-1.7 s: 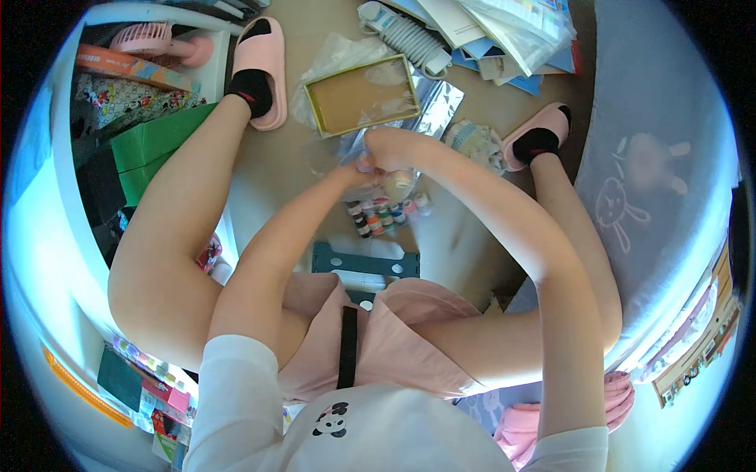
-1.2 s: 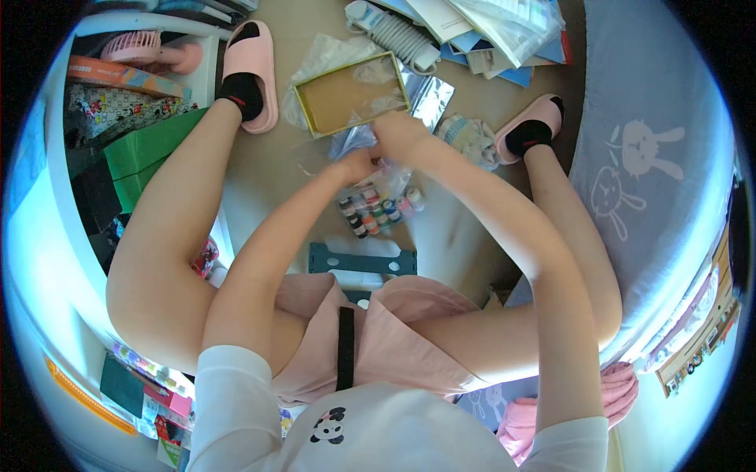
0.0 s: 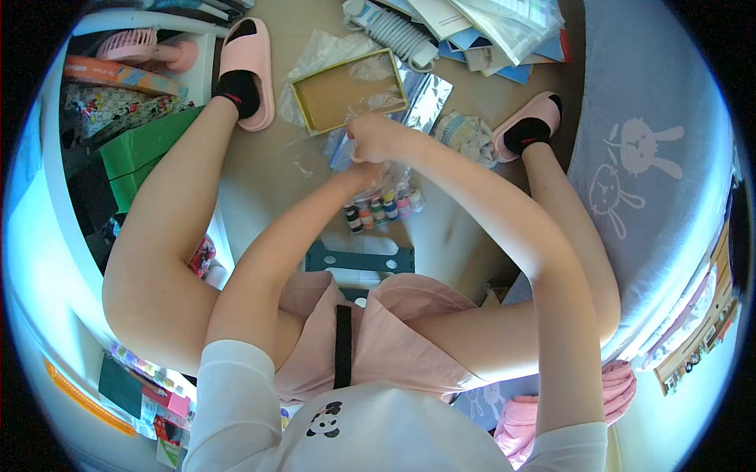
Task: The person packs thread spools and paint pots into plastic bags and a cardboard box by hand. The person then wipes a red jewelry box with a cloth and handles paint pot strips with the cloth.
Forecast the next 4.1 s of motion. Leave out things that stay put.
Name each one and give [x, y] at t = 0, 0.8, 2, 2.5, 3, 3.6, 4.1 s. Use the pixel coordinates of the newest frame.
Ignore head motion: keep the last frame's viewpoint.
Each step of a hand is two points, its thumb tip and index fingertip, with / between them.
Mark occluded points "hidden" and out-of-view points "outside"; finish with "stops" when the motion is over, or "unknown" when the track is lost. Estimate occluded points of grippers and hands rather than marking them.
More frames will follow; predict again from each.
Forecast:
left hand: [389, 176]/[388, 167] [392, 180]/[390, 165] [390, 181]/[389, 179] [397, 180]/[381, 169] [397, 165]/[387, 156] [406, 174]/[400, 175] [405, 177]/[398, 177]
right hand: [359, 154]/[353, 140] [385, 170]/[385, 167] [393, 170]/[389, 166] [408, 160]/[405, 154] [403, 150]/[402, 145] [410, 145]/[404, 139] [437, 148]/[435, 151]

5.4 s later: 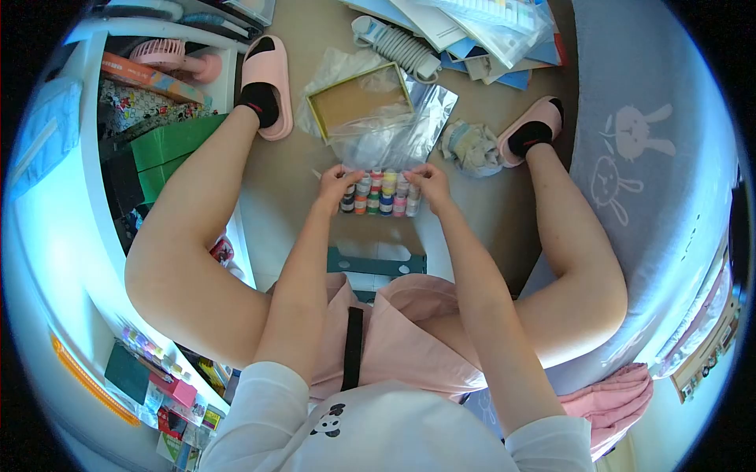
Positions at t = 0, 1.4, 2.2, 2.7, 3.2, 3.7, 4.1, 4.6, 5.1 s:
clear zip bag of paint pots: [379, 183] [232, 408] [72, 371] [98, 353] [96, 323] [97, 319] [99, 298] [97, 294] [86, 295]
left hand: [362, 174]/[356, 174] [106, 422]/[119, 373] [82, 389]/[80, 378] [136, 374]/[99, 355] [127, 348]/[104, 327] [90, 347]/[97, 334] [86, 327]/[90, 316] [83, 309]/[87, 308] [69, 310]/[72, 293]
right hand: [405, 176]/[411, 172] [431, 457]/[346, 338] [46, 356]/[52, 343] [107, 350]/[87, 338] [111, 328]/[96, 309] [74, 275]/[82, 268] [68, 259]/[69, 236] [62, 261]/[65, 245] [41, 265]/[47, 260]

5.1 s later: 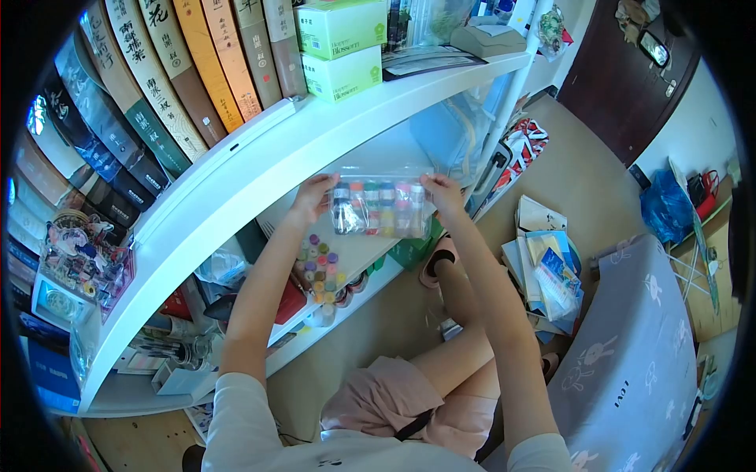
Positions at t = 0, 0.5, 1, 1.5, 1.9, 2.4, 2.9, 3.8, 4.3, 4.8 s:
clear zip bag of paint pots: [379, 206] [369, 212] [375, 219] [383, 245] [379, 244] [374, 246] [373, 248] [375, 249] [380, 251] [382, 251]
left hand: [339, 177]/[337, 178] [340, 182]/[337, 182] [334, 221]/[334, 217] [336, 310]/[337, 308] [366, 362]/[364, 357] [395, 321]/[397, 323] [402, 321]/[403, 324] [379, 314]/[394, 317] [354, 313]/[384, 318] [349, 321]/[363, 324]
right hand: [423, 175]/[422, 181] [411, 184]/[411, 184] [433, 236]/[433, 231] [436, 304]/[439, 295] [420, 312]/[413, 322] [413, 316]/[408, 328] [414, 315]/[414, 333] [424, 315]/[421, 337] [434, 311]/[428, 334] [467, 306]/[459, 305]

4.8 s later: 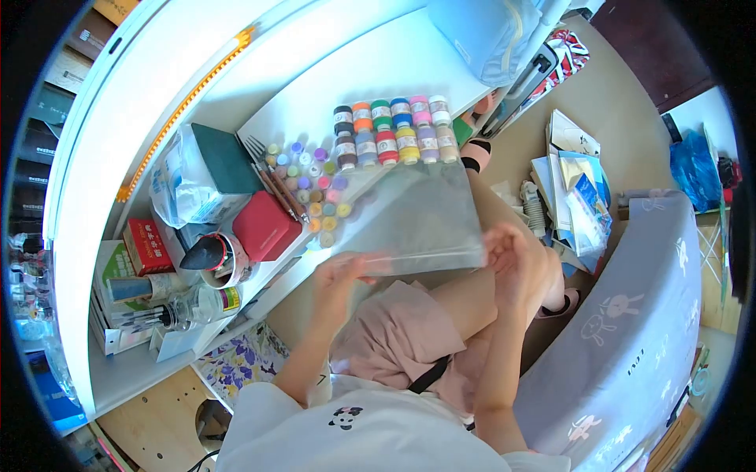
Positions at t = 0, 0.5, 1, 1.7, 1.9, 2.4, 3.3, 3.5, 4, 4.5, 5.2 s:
clear zip bag of paint pots: [399, 160] [398, 128] [404, 131] [502, 195] [590, 211] [483, 264] [416, 251] [416, 251] [412, 238] [414, 243] [418, 250]
long silvery plastic bags: [538, 247] [538, 247] [538, 247] [538, 247] [538, 247] [538, 247] [538, 247] [538, 247] [538, 247] [538, 247] [527, 264]
left hand: [355, 257]/[374, 257] [343, 139]/[323, 111] [360, 116]/[352, 107] [405, 93]/[420, 98] [379, 147]/[389, 120] [432, 247]/[452, 225] [383, 234]/[400, 233] [391, 235]/[404, 239] [416, 276]/[423, 238] [409, 261]/[417, 231] [387, 249]/[385, 228]
right hand: [508, 242]/[498, 238] [443, 123]/[453, 122] [446, 117]/[439, 116] [555, 171]/[544, 153] [568, 241]/[576, 234] [521, 296]/[557, 238] [606, 310]/[603, 294] [611, 341]/[610, 328] [627, 349]/[626, 341] [529, 273]/[531, 272] [509, 267]/[510, 267]

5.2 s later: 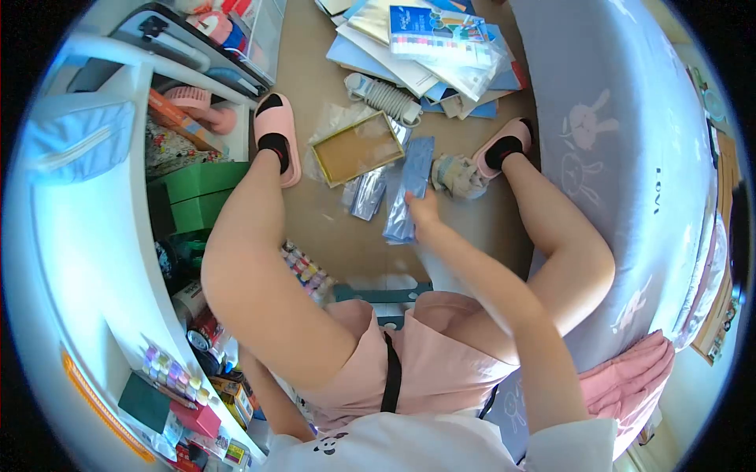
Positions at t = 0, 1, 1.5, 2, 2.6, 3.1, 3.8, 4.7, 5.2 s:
long silvery plastic bags: [410, 189] [438, 371] [288, 381] [228, 331] [273, 360] [340, 373] [196, 404] [298, 277] [295, 275]
long silvery-blue plastic bags: [372, 186] [372, 186] [372, 186] [351, 178] [435, 169] [411, 340] [203, 405] [299, 276] [296, 274]
left hand: [272, 320]/[256, 301] [383, 344]/[413, 286] [250, 382]/[267, 330] [205, 352]/[215, 295] [252, 371]/[271, 314] [300, 365]/[365, 321] [270, 456]/[233, 421] [290, 288]/[276, 287] [284, 331]/[279, 325]
right hand: [405, 193]/[410, 187] [486, 349]/[477, 319] [402, 196]/[410, 200] [347, 178]/[354, 177] [450, 177]/[447, 173] [462, 395]/[434, 333] [527, 374]/[543, 330] [484, 306]/[481, 280] [221, 425]/[184, 395]

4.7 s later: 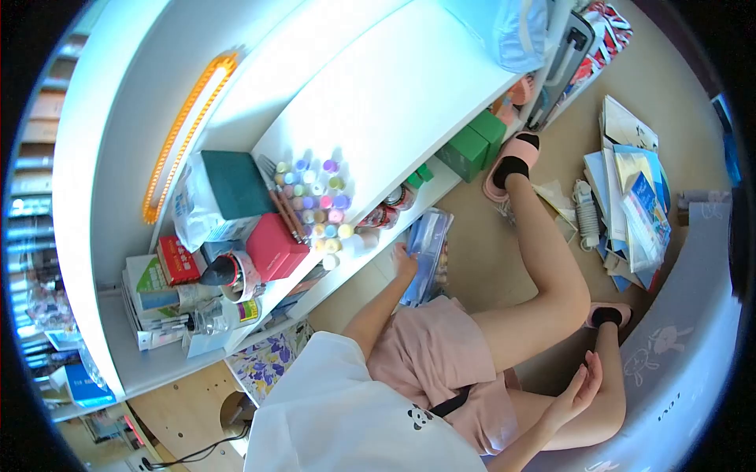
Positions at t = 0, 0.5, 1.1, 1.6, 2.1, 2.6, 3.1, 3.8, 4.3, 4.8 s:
red jewelry box: [275, 245] [275, 245] [260, 245] [402, 366] [499, 315] [544, 316] [643, 278] [639, 282] [621, 292] [621, 281]
pale blue and white cloth: [573, 306] [573, 306] [573, 306] [573, 306] [573, 303] [598, 267] [618, 293] [640, 343] [635, 303] [624, 297]
left hand: [412, 254]/[403, 243] [392, 276]/[392, 269] [363, 294]/[367, 286] [389, 365]/[456, 326] [506, 302]/[531, 273] [572, 356]/[580, 271] [675, 278]/[666, 277] [672, 271]/[663, 259] [655, 300]/[648, 275] [651, 271]/[651, 292]
right hand: [586, 370]/[596, 355] [340, 285]/[357, 228] [271, 279]/[235, 222] [418, 420]/[444, 362] [570, 291]/[584, 293] [610, 278]/[616, 268] [637, 316]/[647, 299] [655, 367]/[666, 347] [659, 338]/[661, 293] [639, 335]/[645, 302]

